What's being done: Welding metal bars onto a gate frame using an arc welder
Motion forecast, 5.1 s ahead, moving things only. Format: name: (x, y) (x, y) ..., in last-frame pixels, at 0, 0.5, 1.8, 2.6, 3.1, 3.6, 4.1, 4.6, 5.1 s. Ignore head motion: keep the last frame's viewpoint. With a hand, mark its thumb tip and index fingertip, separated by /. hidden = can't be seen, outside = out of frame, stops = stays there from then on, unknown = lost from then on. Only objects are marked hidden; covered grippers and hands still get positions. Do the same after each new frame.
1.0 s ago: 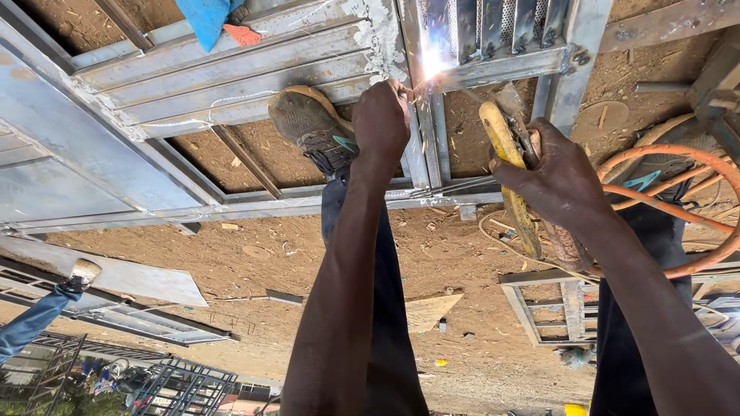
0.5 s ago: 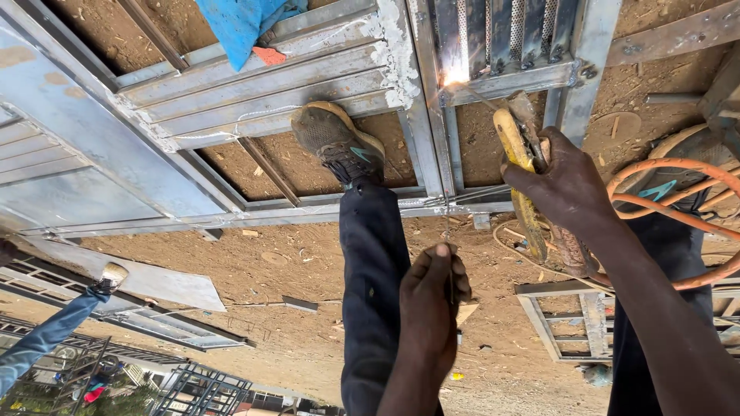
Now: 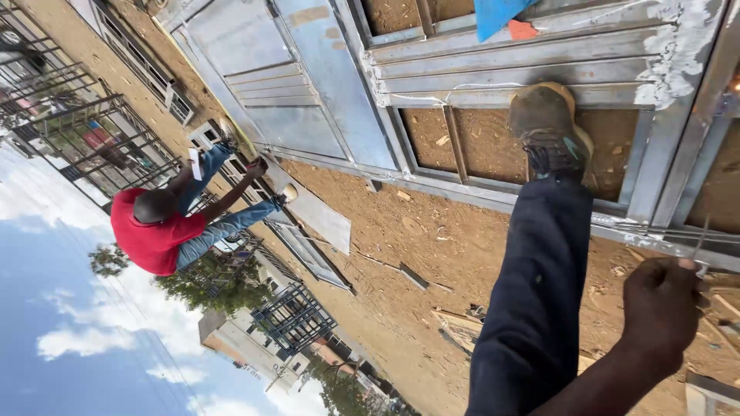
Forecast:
thin metal filler rod: (700, 245) (733, 289) outside outside outside (714, 240) (714, 237) (702, 234) (705, 232)
left hand: (684, 268)/(684, 278) (719, 295)/(730, 312) outside outside outside (715, 242)/(728, 243) (713, 238)/(728, 239) (700, 236)/(716, 242) (704, 234)/(722, 239)
right hand: (662, 206)/(691, 202) outside outside outside outside outside outside outside outside

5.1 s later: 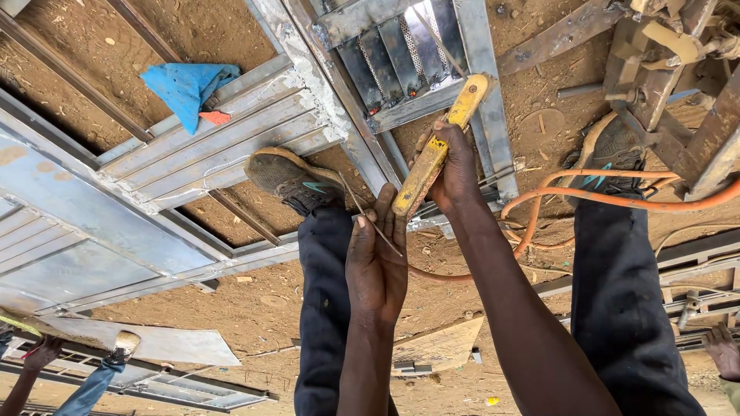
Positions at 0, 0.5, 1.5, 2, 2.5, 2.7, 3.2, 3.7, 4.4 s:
yellow electrode holder with orange cable: (439, 146) (453, 154) (473, 140) (469, 134) (471, 140) (468, 138) (467, 136) (463, 133) (465, 128)
thin metal filler rod: (365, 216) (375, 216) (405, 22) (410, 24) (411, 23) (412, 23) (412, 23) (415, 23) (413, 37)
left hand: (365, 218)/(377, 216) (374, 219)/(385, 219) (400, 33)/(406, 53) (403, 41)/(407, 38) (406, 39)/(412, 42) (409, 37)/(409, 39) (410, 35)/(411, 38) (411, 38)/(414, 39) (406, 59)/(412, 61)
right hand: (434, 127)/(430, 132) (453, 136)/(448, 141) (467, 122)/(470, 120) (462, 115)/(464, 118) (464, 122)/(462, 126) (462, 121)/(462, 125) (464, 117)/(463, 122) (457, 115)/(459, 117) (457, 111)/(457, 114)

